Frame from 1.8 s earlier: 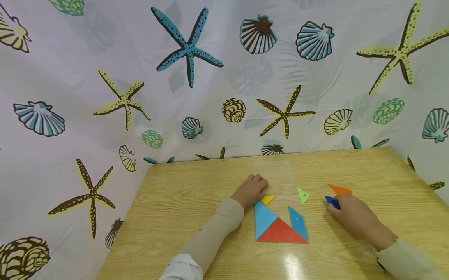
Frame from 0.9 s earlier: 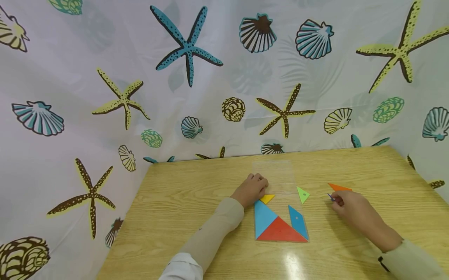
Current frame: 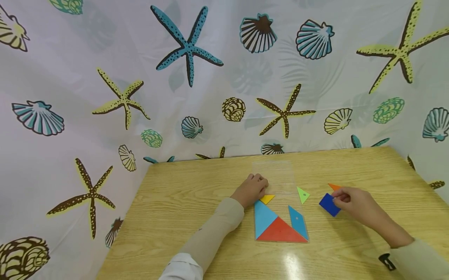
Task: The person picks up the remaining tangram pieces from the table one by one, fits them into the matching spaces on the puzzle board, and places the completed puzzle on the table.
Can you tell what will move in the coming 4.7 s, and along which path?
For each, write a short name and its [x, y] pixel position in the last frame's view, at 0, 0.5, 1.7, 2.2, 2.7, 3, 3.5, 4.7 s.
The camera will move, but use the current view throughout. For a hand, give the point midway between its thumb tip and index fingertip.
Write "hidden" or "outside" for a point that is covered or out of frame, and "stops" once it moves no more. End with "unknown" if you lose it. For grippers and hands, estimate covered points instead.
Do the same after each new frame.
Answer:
dark blue square tangram piece: [330, 205] [319, 201] [277, 204] stops
right hand: [328, 197] [319, 192] [279, 195] [279, 194] [278, 195] [277, 197] [275, 200] [274, 203]

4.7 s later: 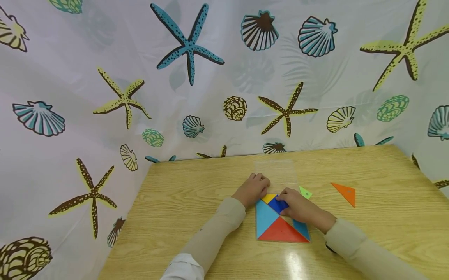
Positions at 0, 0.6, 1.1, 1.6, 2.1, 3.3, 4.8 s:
small green triangle tangram piece: [306, 193] [306, 193] [306, 193] [306, 193] [304, 193] [304, 198] [304, 202]
right hand: [276, 203] [284, 197] [320, 187] [327, 190] [303, 190] [302, 196] [302, 199]

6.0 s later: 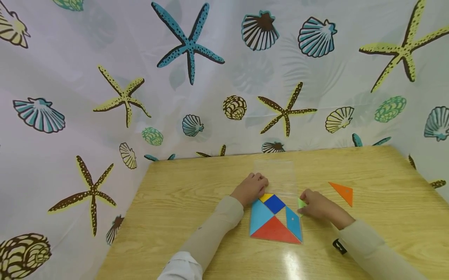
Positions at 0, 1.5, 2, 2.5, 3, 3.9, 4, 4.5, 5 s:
small green triangle tangram piece: [301, 204] [303, 208] [308, 207] [310, 204] [308, 206] [289, 212] [286, 214] [281, 216] [281, 216]
right hand: [297, 202] [300, 207] [304, 204] [307, 199] [303, 196] [289, 201] [287, 201] [281, 203] [281, 204]

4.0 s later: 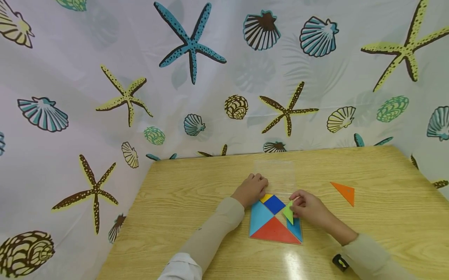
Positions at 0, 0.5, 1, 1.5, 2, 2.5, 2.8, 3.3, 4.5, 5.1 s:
right hand: [288, 200] [282, 203] [282, 204] [283, 205] [283, 205] [288, 201] [306, 193] [336, 187] [341, 192] [337, 191]

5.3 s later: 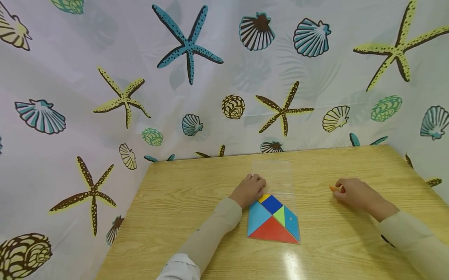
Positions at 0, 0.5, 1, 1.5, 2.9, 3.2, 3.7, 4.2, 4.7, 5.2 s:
orange triangle tangram piece: [335, 189] [331, 194] [337, 204] [343, 214] [310, 207] [300, 201] [295, 188] [291, 187] [292, 192] [294, 195]
right hand: [331, 188] [327, 192] [324, 197] [327, 199] [308, 191] [305, 191] [301, 182] [296, 182] [296, 190] [295, 191]

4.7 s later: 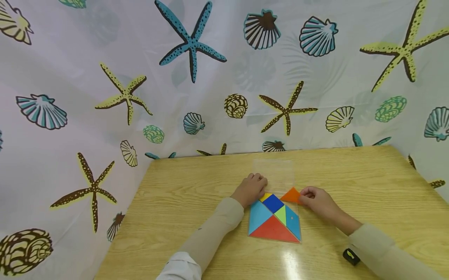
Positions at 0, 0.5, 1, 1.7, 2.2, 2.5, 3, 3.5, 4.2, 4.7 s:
left hand: [264, 183] [264, 184] [264, 183] [264, 183] [264, 184] [264, 184] [264, 184] [264, 184] [256, 190] [253, 190]
right hand: [296, 194] [296, 194] [295, 190] [291, 193] [292, 195] [291, 197] [291, 200] [291, 201] [293, 193] [291, 195]

